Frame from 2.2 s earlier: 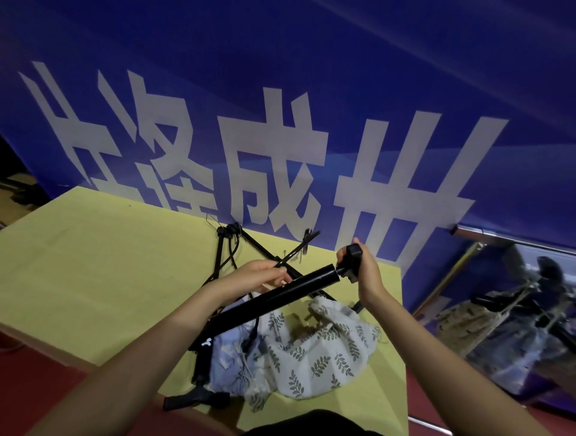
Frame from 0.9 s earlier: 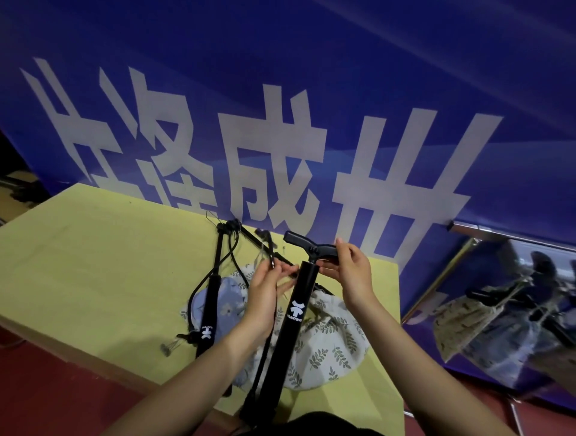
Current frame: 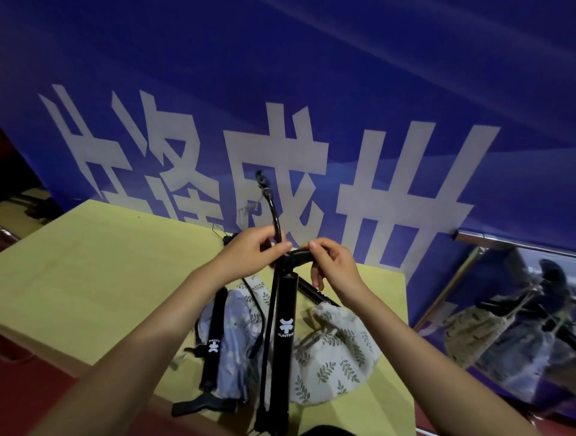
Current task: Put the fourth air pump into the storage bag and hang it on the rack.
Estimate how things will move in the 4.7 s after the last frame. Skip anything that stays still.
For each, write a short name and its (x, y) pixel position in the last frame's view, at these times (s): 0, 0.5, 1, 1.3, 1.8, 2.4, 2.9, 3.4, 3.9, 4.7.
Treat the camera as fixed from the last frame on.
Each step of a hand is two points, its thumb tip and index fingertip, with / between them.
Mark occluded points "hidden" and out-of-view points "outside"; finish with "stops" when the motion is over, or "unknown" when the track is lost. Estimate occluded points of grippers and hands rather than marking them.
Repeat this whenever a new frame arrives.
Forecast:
black hand air pump: (284, 340) (285, 339) (284, 341) (292, 314) (280, 277) (297, 304) (316, 341) (335, 336) (357, 335) (426, 338)
white leaf-print drawstring bag: (333, 356) (333, 356) (333, 356) (333, 356) (333, 356) (333, 356) (333, 356) (333, 356) (333, 356) (364, 325)
left hand: (292, 241)/(288, 248) (286, 233)/(281, 250) (279, 230)/(267, 254) (262, 218)/(257, 245) (252, 225)/(259, 249) (274, 260)/(272, 271) (281, 276)/(270, 288) (301, 269)/(297, 278) (310, 265)/(317, 269) (328, 294)/(327, 302)
right hand: (308, 242)/(300, 252) (293, 235)/(291, 245) (289, 238)/(286, 244) (253, 284)/(288, 244) (267, 273)/(273, 266) (275, 275)/(272, 273) (304, 317)/(302, 340) (327, 310)/(324, 326) (345, 308)/(342, 323) (409, 291)/(412, 304)

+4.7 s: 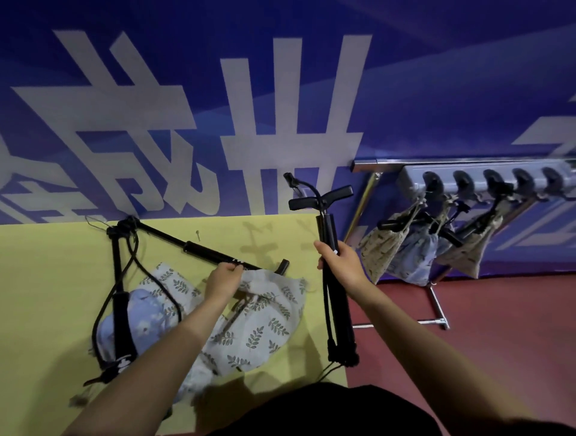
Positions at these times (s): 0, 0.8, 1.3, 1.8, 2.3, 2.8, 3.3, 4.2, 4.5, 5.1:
black hand air pump: (336, 283) (322, 236) (298, 233) (294, 250) (278, 240) (269, 241) (262, 261) (263, 263) (252, 260) (254, 248)
white leaf-print drawstring bag: (255, 319) (253, 325) (264, 329) (243, 331) (257, 301) (294, 295) (278, 302) (267, 305) (265, 298) (269, 280)
left hand: (241, 264)/(240, 274) (241, 284)/(231, 291) (259, 301)/(256, 295) (226, 282)/(228, 273) (242, 237)/(258, 229) (228, 217)/(246, 210) (224, 238)/(236, 234) (236, 239)/(241, 234) (231, 237)/(233, 232) (235, 236)/(246, 228)
right hand: (315, 242)/(319, 253) (338, 189)/(329, 206) (318, 194)/(311, 208) (297, 231)/(294, 233) (270, 245)/(267, 243) (270, 248)/(270, 252) (285, 270)/(293, 279) (282, 286)/(292, 293) (292, 272)/(303, 274) (291, 223)/(291, 217)

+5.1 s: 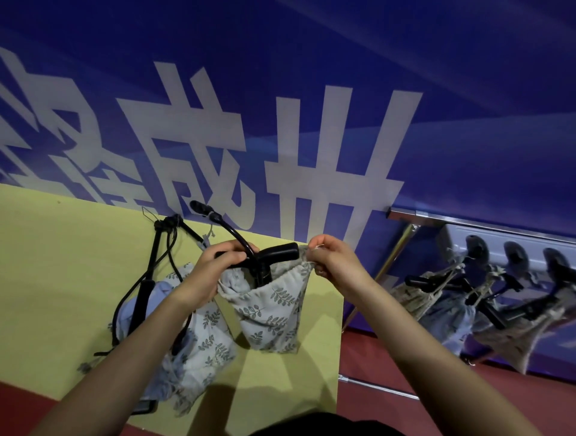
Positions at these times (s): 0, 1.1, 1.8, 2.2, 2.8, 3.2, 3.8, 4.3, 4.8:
black hand air pump: (261, 271) (274, 272) (282, 260) (281, 260) (266, 253) (264, 255) (258, 268) (251, 267) (240, 265)
white leaf-print drawstring bag: (268, 307) (275, 311) (264, 307) (259, 310) (256, 302) (254, 304) (239, 306) (239, 304) (230, 305)
left hand: (246, 256)/(259, 252) (265, 257)/(277, 253) (244, 253)/(252, 245) (228, 263)/(235, 257) (217, 219)/(223, 210) (229, 199)/(233, 190) (231, 228)/(207, 174) (223, 224)/(229, 201) (223, 221)/(230, 219)
right hand: (306, 256)/(307, 250) (339, 236)/(338, 239) (288, 248)/(289, 251) (289, 248)/(288, 246) (276, 244)/(277, 241) (271, 248)/(273, 245) (282, 226)/(265, 225) (247, 236)/(233, 231) (217, 235)/(212, 238)

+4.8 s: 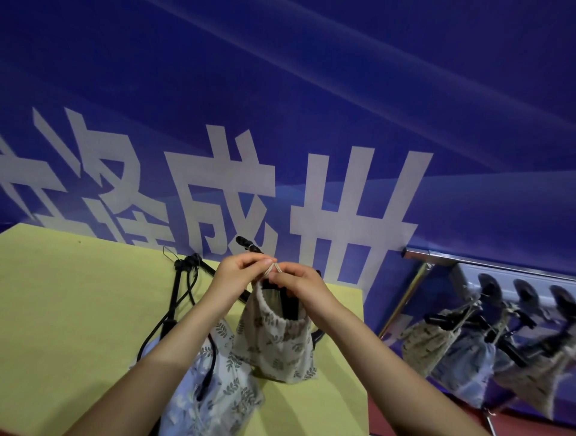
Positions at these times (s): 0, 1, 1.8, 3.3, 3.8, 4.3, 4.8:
black hand air pump: (287, 301) (273, 277) (316, 356) outside outside outside outside
white leaf-print drawstring bag: (279, 340) (284, 337) (353, 356) outside outside outside outside
left hand: (269, 260)/(277, 258) (283, 288)/(294, 282) (361, 308)/(354, 310) outside outside outside outside
right hand: (267, 273)/(261, 276) (296, 262)/(304, 277) (374, 269)/(378, 286) outside outside outside outside

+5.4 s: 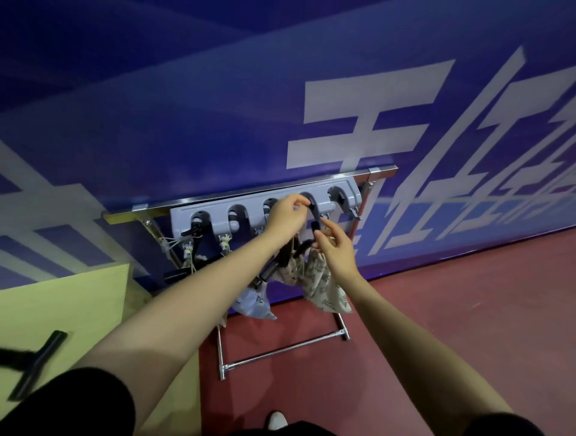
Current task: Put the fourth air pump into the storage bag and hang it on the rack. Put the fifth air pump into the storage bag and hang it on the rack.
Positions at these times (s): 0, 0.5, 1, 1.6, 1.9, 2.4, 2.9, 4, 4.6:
left hand: (302, 208)/(310, 205) (225, 220)/(236, 218) outside/(0, 382) outside outside outside outside outside outside
right hand: (316, 232)/(318, 220) (287, 231)/(279, 240) (69, 324)/(51, 347) outside outside outside outside outside outside

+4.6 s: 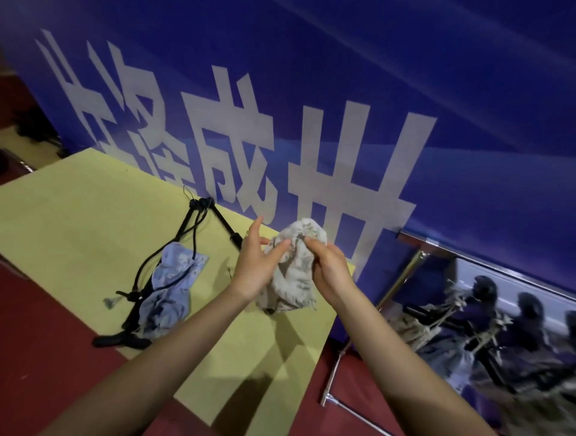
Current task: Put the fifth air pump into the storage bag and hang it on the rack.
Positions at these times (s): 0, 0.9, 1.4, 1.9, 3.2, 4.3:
white leaf-print drawstring bag: (293, 265) (178, 238) (144, 237) (157, 267) (157, 282) (154, 290)
left hand: (289, 236)/(266, 215) (186, 209)/(189, 221) (135, 192)/(148, 196) (161, 222)/(177, 229) (168, 233)/(177, 244) (148, 251)/(150, 269)
right hand: (305, 242)/(296, 240) (193, 216)/(183, 212) (185, 213)/(182, 209) (230, 264)/(236, 270) (184, 253)/(174, 251) (192, 279)/(197, 291)

